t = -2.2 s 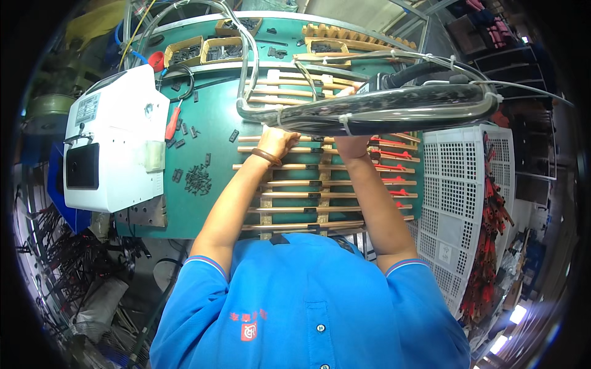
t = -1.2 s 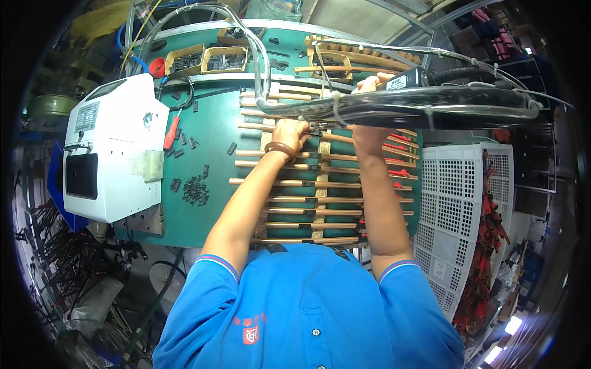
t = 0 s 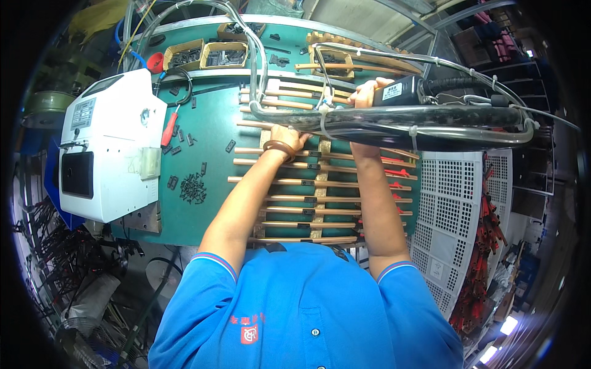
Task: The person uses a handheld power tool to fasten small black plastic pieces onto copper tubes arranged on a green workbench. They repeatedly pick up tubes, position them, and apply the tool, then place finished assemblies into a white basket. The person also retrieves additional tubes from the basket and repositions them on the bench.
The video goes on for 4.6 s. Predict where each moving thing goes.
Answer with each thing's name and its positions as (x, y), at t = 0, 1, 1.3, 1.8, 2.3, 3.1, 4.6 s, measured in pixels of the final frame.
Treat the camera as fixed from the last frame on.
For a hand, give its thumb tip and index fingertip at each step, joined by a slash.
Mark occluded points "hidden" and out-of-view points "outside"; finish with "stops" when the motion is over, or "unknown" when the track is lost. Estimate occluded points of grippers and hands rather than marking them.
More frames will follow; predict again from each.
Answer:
black power screwdriver: (397, 94) (385, 97) (371, 98) (392, 128) (386, 108) (404, 78) (383, 80)
left hand: (308, 133)/(300, 126) (297, 135)/(298, 125) (298, 134)/(299, 127) (296, 133)/(299, 128) (296, 131)/(299, 124) (309, 123)/(307, 116) (307, 122)/(302, 119)
right hand: (355, 101)/(367, 88) (366, 97)/(367, 78) (350, 97)/(361, 79) (367, 107)/(380, 101) (358, 96)/(371, 87) (375, 66)/(385, 59) (370, 76)/(371, 62)

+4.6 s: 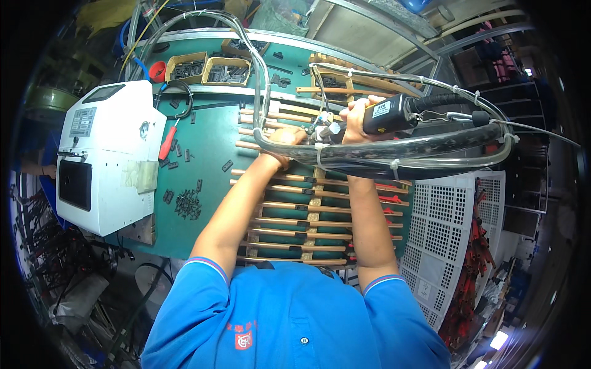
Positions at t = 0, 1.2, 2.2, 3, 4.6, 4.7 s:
black power screwdriver: (384, 115) (404, 91) (383, 91) (408, 77) (375, 70) (375, 70)
left hand: (304, 145)/(300, 141) (308, 134)/(307, 131) (305, 136)/(307, 131) (290, 119)/(292, 113) (304, 125)/(304, 119) (304, 125)/(304, 119)
right hand: (372, 111)/(374, 96) (375, 83)/(384, 78) (375, 99)/(372, 83) (373, 80)/(384, 73) (364, 78)/(357, 73) (363, 78)/(355, 75)

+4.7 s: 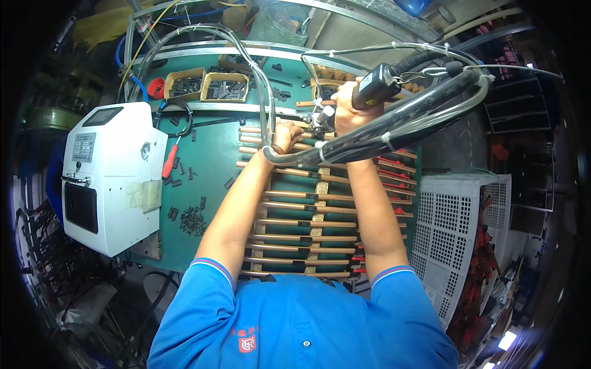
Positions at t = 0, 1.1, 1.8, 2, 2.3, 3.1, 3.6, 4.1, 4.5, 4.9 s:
black power screwdriver: (371, 89) (436, 47) (418, 37) (388, 44) stops
bundle of copper tubes with red levers and black clips: (319, 196) (319, 196) (319, 196) (319, 196) (319, 196) (314, 219) (321, 218) (331, 218) (323, 218) (333, 225)
left hand: (305, 139)/(305, 133) (284, 213)/(287, 206) (293, 241)/(298, 235) (331, 279)/(337, 272) (337, 282)/(333, 284) (323, 247)/(321, 246) (329, 238)/(330, 228) (329, 224)/(334, 221) (326, 229)/(329, 224) (336, 227)/(336, 216)
right hand: (360, 94)/(352, 90) (394, 35)/(401, 38) (379, 26)/(396, 28) (380, 73)/(402, 59) (352, 154)/(355, 124) (335, 165)/(322, 134) (350, 179)/(338, 162) (354, 198)/(338, 178) (352, 206)/(331, 188) (347, 219)/(332, 204)

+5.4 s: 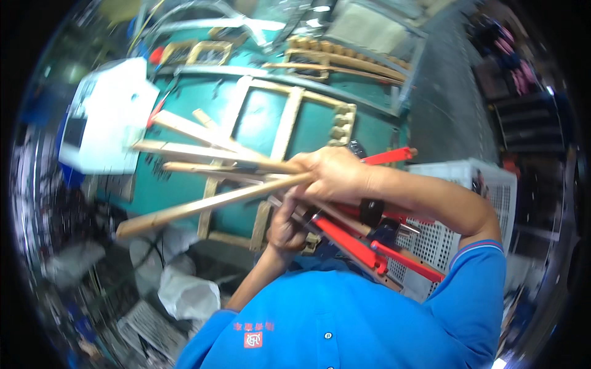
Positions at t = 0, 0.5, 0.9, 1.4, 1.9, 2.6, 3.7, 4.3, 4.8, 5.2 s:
bundle of copper tubes with red levers and black clips: (300, 184) (535, 254) (533, 246) (486, 215) (498, 236) hidden hidden hidden hidden hidden
copper tube with red lever: hidden hidden hidden hidden hidden hidden hidden (253, 326) (272, 332) (284, 329)
copper tube with red lever: hidden hidden hidden hidden hidden hidden (263, 345) (263, 345) (262, 345) (259, 334)
left hand: (287, 191)/(302, 178) (552, 195)/(551, 151) (541, 239)/(538, 226) (486, 213)/(482, 200) (467, 189)/(475, 175) (338, 365)/(339, 368) (280, 339)/(280, 342) (254, 324)/(258, 322) (271, 329)/(271, 328) (282, 326)/(285, 327)
right hand: (301, 196)/(295, 171) (550, 234)/(555, 203) (541, 240)/(540, 231) (484, 207)/(480, 205) (498, 263)/(500, 255) (262, 335)/(265, 334) (250, 333)/(247, 331) (269, 322)/(270, 319) (244, 346)/(243, 349) (248, 337)/(248, 336)

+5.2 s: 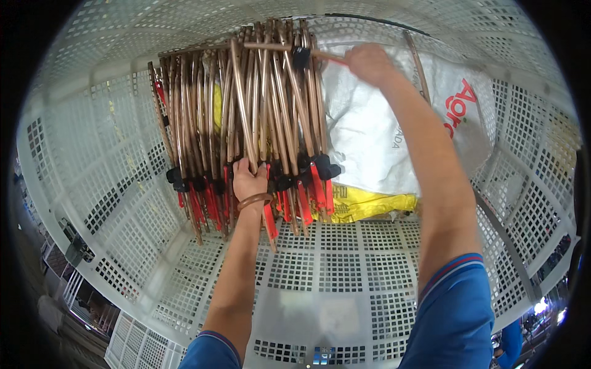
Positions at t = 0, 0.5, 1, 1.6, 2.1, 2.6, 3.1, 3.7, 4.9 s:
bundle of copper tubes with red levers: (282, 134) (282, 134) (292, 140) (285, 150) (191, 276) hidden outside outside outside
copper tube with red lever: (249, 143) (248, 126) hidden hidden hidden hidden hidden hidden hidden
copper tube with red lever: (309, 54) (303, 141) (303, 141) hidden hidden hidden hidden hidden hidden
copper tube with red lever: (422, 81) (428, 121) (346, 119) hidden hidden hidden hidden hidden hidden
left hand: (261, 166)/(249, 158) (266, 145)/(236, 136) (276, 147)/(267, 138) (280, 152)/(278, 147) (217, 302)/(215, 254) unknown
right hand: (354, 65)/(353, 62) (421, 164)/(435, 157) (340, 149)/(357, 125) (286, 155)/(300, 139) (229, 332)/(245, 265) unknown

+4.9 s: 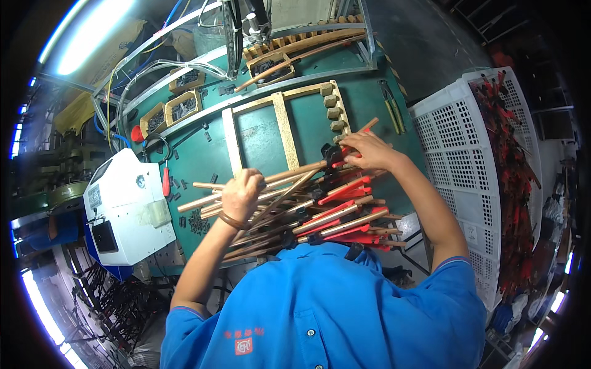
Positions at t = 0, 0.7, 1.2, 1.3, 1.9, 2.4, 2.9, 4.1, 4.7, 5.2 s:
copper tube with red lever: (295, 172) (292, 100) (297, 95) stops
copper tube with red lever: hidden (293, 153) (292, 152) (292, 139) (297, 111) stops
copper tube with red lever: hidden (292, 171) (292, 171) (292, 171) (292, 171) (294, 160) (306, 124) stops
copper tube with red lever: hidden (286, 206) (286, 206) (286, 206) (286, 206) (286, 206) (286, 206) (291, 204) (305, 155) (305, 154)
left hand: (258, 185)/(260, 179) (264, 108)/(265, 103) (259, 160)/(258, 153) (257, 151)/(258, 144) (270, 120)/(269, 111) (264, 166)/(261, 165) (281, 140)/(280, 128) (271, 205)/(269, 191) (253, 170)/(257, 159) (269, 231)/(271, 212)
right hand: (346, 158)/(343, 141) (343, 92)/(335, 87) (330, 148)/(325, 138) (334, 132)/(326, 121) (340, 107)/(336, 102) (340, 157)/(333, 144) (351, 120)/(346, 108) (345, 179)/(336, 165) (365, 150)/(357, 138) (342, 199)/(329, 184)

